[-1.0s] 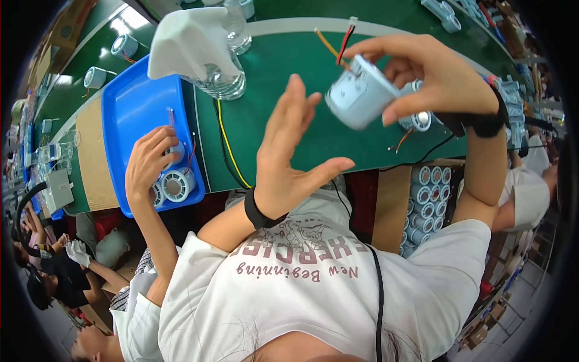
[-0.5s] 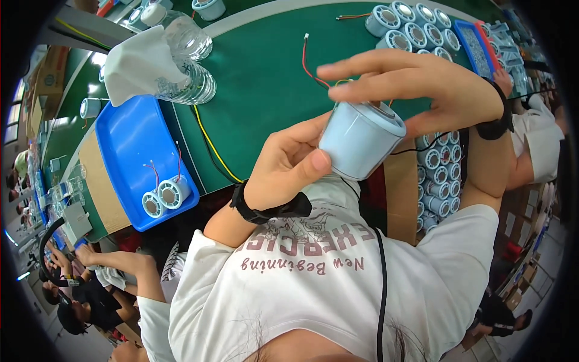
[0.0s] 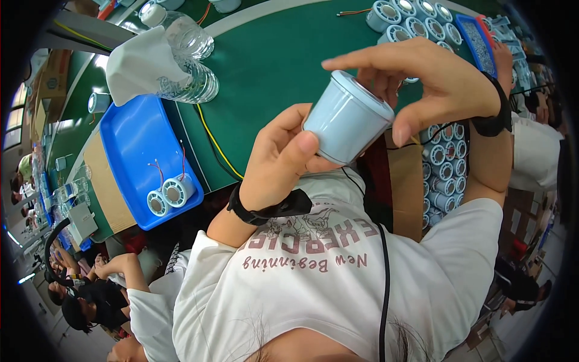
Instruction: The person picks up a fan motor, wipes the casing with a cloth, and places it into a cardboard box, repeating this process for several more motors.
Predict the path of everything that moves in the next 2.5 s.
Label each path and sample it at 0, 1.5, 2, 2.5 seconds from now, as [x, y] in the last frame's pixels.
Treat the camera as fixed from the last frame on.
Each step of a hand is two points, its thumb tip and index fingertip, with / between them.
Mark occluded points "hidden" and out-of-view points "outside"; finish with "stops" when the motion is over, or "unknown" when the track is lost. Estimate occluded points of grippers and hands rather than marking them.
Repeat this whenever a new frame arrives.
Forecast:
light blue fan motor with wires: hidden outside outside [333, 193]
left hand: [306, 124]/[332, 107] [249, 119]/[280, 105] [252, 142]/[243, 106] [327, 205]/[308, 139]
right hand: [399, 156]/[336, 78] outside outside [364, 192]/[323, 122]

